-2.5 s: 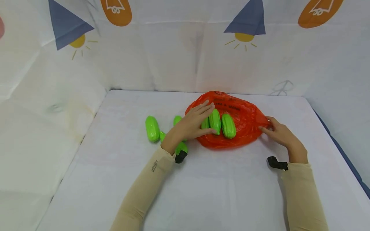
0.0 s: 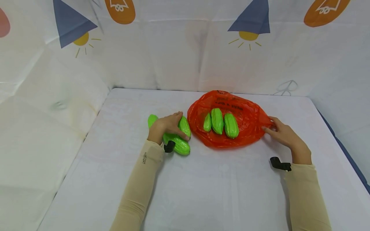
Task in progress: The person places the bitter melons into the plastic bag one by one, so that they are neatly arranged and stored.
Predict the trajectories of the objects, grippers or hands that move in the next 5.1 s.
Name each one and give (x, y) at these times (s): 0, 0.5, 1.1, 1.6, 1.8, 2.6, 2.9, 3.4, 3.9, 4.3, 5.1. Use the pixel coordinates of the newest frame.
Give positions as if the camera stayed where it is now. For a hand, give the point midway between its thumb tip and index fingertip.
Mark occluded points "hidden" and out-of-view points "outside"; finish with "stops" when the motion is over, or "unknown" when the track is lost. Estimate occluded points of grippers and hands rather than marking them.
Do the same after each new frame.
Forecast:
green bitter melon: (184, 127) (185, 127) (185, 127) (182, 114) (186, 115) (202, 115) (208, 117) (220, 118) (232, 119) (237, 121) (247, 125)

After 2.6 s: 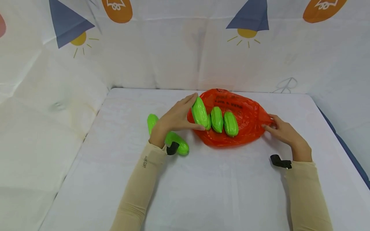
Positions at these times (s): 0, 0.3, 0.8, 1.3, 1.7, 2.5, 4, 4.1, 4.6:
green bitter melon: (200, 114) (206, 115) (218, 116) (230, 117) (235, 119) (247, 123) stops
left hand: (202, 111) (209, 113) unknown

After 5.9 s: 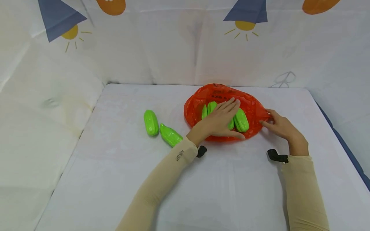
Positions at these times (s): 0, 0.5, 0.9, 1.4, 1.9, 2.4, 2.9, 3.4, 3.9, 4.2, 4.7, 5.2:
green bitter melon: (151, 123) (151, 123) (151, 123) (151, 123) (153, 121) (152, 119) (161, 114) (164, 115) (171, 112) (180, 115) (189, 117) (199, 116)
left hand: (245, 119) (223, 123) (196, 112) (158, 117) (156, 121) (154, 116) (161, 113) (165, 114) (173, 111) (181, 114) (191, 116) (200, 115)

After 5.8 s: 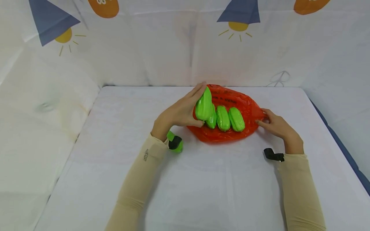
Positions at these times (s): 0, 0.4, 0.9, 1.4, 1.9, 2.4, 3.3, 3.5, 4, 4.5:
green bitter melon: (204, 105) (213, 101) (217, 112) (213, 110) (212, 111) (211, 113) (206, 112) stops
left hand: (206, 102) (215, 99) (221, 110) (217, 109) (215, 110) (215, 111) (203, 114) (195, 120) (173, 128) (170, 142)

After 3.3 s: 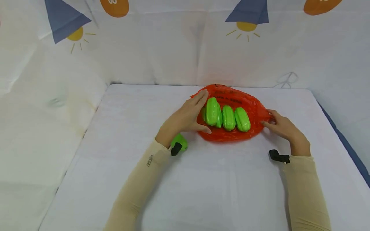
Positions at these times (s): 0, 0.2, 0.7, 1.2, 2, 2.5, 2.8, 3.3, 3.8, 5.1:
green bitter melon: (179, 142) (179, 142) (179, 142) (178, 139) (185, 137) (184, 133) (187, 135) (192, 135) (202, 132) (226, 110)
left hand: (210, 113) (202, 119) (179, 126) (176, 140) (187, 139) (189, 135) (191, 137) (195, 137) (206, 134) (232, 110)

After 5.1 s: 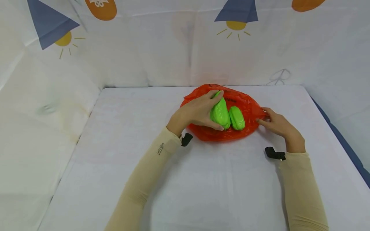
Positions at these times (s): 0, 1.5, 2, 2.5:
green bitter melon: (220, 110) (229, 108) (229, 109) (227, 112)
left hand: (226, 109) (234, 107) stops

